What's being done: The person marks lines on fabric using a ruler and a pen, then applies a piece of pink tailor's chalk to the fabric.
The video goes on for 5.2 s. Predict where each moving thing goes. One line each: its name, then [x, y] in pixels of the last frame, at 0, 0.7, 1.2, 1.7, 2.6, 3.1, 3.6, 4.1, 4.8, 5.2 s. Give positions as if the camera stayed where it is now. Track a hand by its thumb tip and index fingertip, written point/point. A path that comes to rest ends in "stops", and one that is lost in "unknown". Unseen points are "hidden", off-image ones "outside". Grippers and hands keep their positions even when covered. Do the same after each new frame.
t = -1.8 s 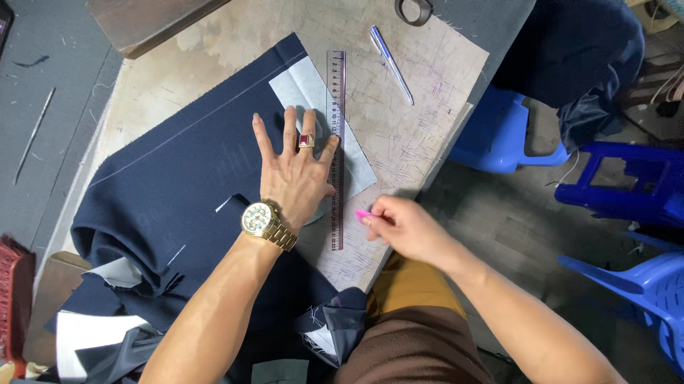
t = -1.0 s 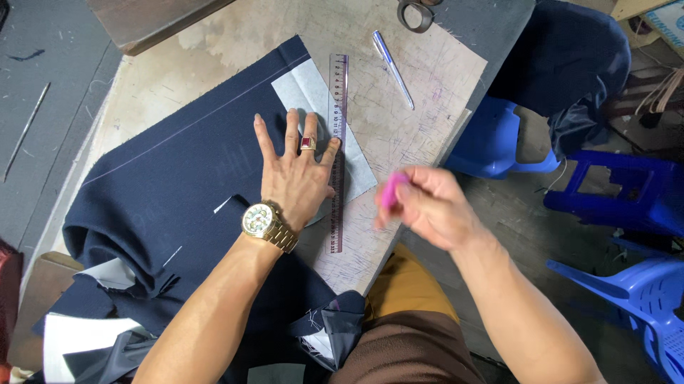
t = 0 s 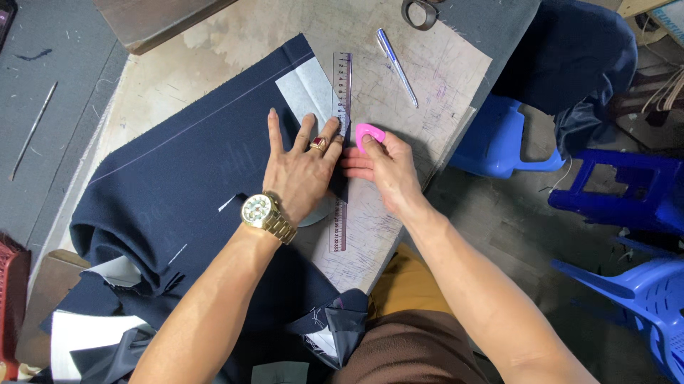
pink tailor's chalk: [369, 135] [363, 142] [362, 116] [359, 138] [387, 198] [445, 68] [451, 46] stops
blue and silver pen: [398, 67] [398, 67] [398, 67] [398, 67] [398, 67] [398, 67] [390, 71] [384, 90] [362, 99] [359, 109]
clear plastic ruler: [341, 151] [341, 151] [341, 151] [341, 151] [341, 151] [320, 165] [320, 183] [339, 172] [336, 170] [331, 171]
navy fabric garment with white interfacing: [195, 235] [194, 235] [195, 237] [195, 237] [253, 281] stops
left hand: [325, 165]/[340, 140] [328, 167]/[344, 149] [332, 166]/[344, 149] [331, 167]/[343, 150] [332, 193]/[344, 126] [324, 194]/[315, 145] [371, 180]/[314, 176] [382, 173]/[335, 163] stops
right hand: [364, 135]/[359, 135] [367, 136]/[358, 138] [361, 114]/[371, 107] [361, 145]/[358, 139] [388, 206]/[388, 208] [446, 70]/[451, 53] [402, 102]/[403, 76] [384, 125]/[374, 127] [353, 118]/[344, 114] [357, 128]/[350, 126]

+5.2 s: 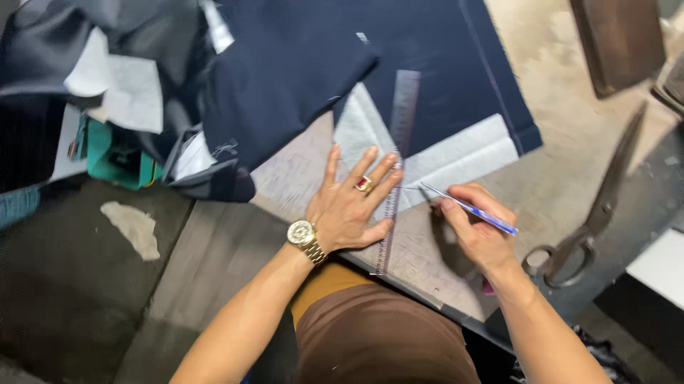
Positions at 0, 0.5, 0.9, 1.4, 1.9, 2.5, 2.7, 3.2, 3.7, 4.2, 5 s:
blue and silver pen: [469, 209] [459, 206] [460, 197] [461, 197] [452, 201] [451, 200] [454, 198] [454, 198] [449, 200] [444, 202] [443, 201]
right hand: [441, 201]/[443, 193] [437, 200]/[437, 193] [437, 192]/[440, 188] [439, 194]/[442, 187] [431, 198]/[430, 194] [431, 197]/[429, 192] [433, 195]/[433, 189] [430, 193]/[428, 192] [427, 196]/[422, 193] [421, 197]/[416, 193] [419, 197]/[417, 190]

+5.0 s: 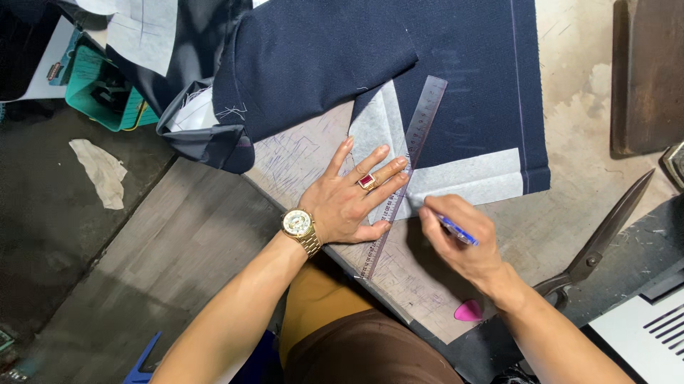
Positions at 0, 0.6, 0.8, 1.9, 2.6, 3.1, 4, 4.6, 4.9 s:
blue and silver pen: [444, 221] [442, 221] [429, 243] [422, 131] [393, 318] [385, 291] [294, 149] [305, 121] [352, 104]
clear plastic ruler: [401, 178] [401, 178] [401, 178] [401, 178] [450, 268] [361, 206] [396, 92] [393, 116] [386, 125]
navy fabric garment with white interfacing: [305, 62] [305, 62] [305, 62] [288, 11] outside outside stops
left hand: [388, 223]/[408, 176] [387, 223]/[408, 175] [388, 223]/[408, 176] [411, 21]/outside [357, 78]/[387, 42] [336, 88]/[361, 82] [319, 125]/[335, 109] [313, 111]/[331, 82] [371, 86]/[395, 73]
right hand: [418, 211]/[418, 203] [421, 210]/[419, 204] [410, 228]/[408, 225] [417, 119]/[426, 108] [384, 289]/[397, 309] [370, 274]/[371, 277] [366, 131]/[375, 99] [383, 130]/[419, 106] [373, 131]/[413, 115]

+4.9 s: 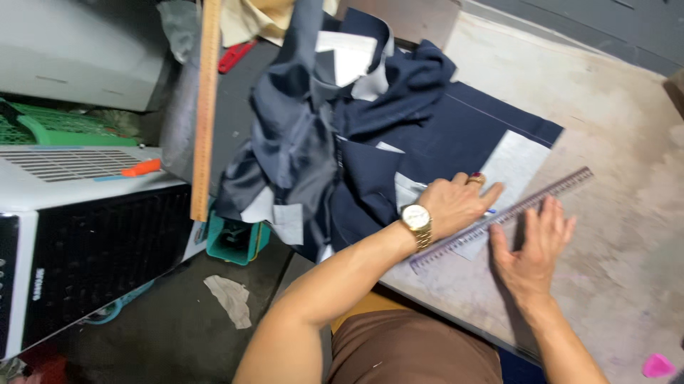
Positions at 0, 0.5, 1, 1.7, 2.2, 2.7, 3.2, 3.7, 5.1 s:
blue and silver pen: [470, 213] [451, 181] [456, 201] [481, 185] [479, 185] [483, 205] [479, 181] [475, 182] [471, 183]
left hand: [481, 197]/[497, 183] [468, 179]/[488, 163] [474, 204]/[495, 202] [502, 196]/[507, 192] [496, 189]/[508, 186] [485, 213]/[499, 210] [490, 187]/[510, 163] [489, 187]/[504, 177] [487, 186]/[497, 179]
right hand: [494, 228]/[526, 209] [498, 222]/[529, 211] [481, 229]/[511, 216] [473, 230]/[503, 222] stops

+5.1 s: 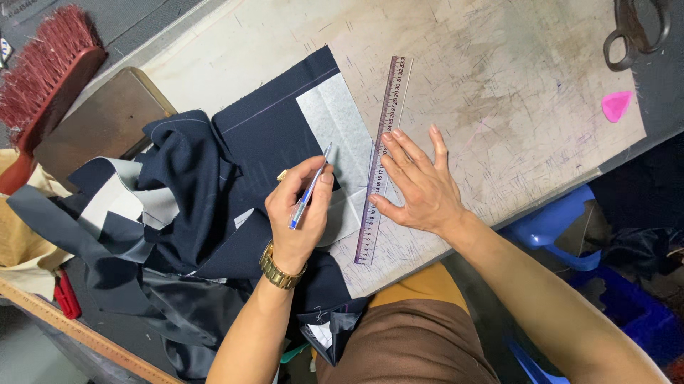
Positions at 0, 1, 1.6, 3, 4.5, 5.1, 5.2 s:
blue and silver pen: [311, 187] [312, 187] [315, 184] [345, 175] [353, 165] [347, 176] [342, 191]
left hand: [325, 173]/[323, 159] [328, 173]/[326, 159] [329, 171]/[327, 159] [364, 163]/[368, 162] [363, 161]/[366, 154] [358, 173]/[361, 165] [355, 189]/[355, 188]

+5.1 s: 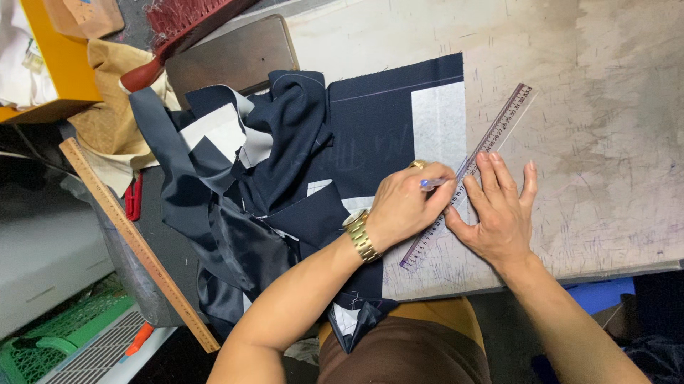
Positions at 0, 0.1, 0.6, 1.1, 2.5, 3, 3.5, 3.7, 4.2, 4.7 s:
blue and silver pen: [438, 182] [426, 194] [417, 160] [516, 237] [650, 101] [653, 102] [650, 101] [609, 109] [611, 84] [606, 40]
clear plastic ruler: [468, 178] [468, 178] [468, 178] [560, 156] [543, 156] [543, 156] [533, 151] [556, 138] [577, 99] [572, 51]
left hand: [452, 183]/[455, 177] [441, 197]/[439, 196] [441, 173]/[430, 181] [524, 251]/[518, 261] [376, 218]/[381, 215] [500, 237]/[480, 224] [543, 232]/[519, 211] [562, 223]/[552, 205] [437, 181]/[427, 163] [436, 179]/[425, 163]
right hand: [445, 202]/[464, 178] [443, 202]/[463, 178] [446, 204]/[467, 179] [516, 257]/[511, 231] [611, 101]/[618, 91] [611, 102]/[623, 94] [617, 108]/[625, 99] [563, 139]/[579, 121] [567, 100]/[563, 87] [565, 55]/[555, 45]

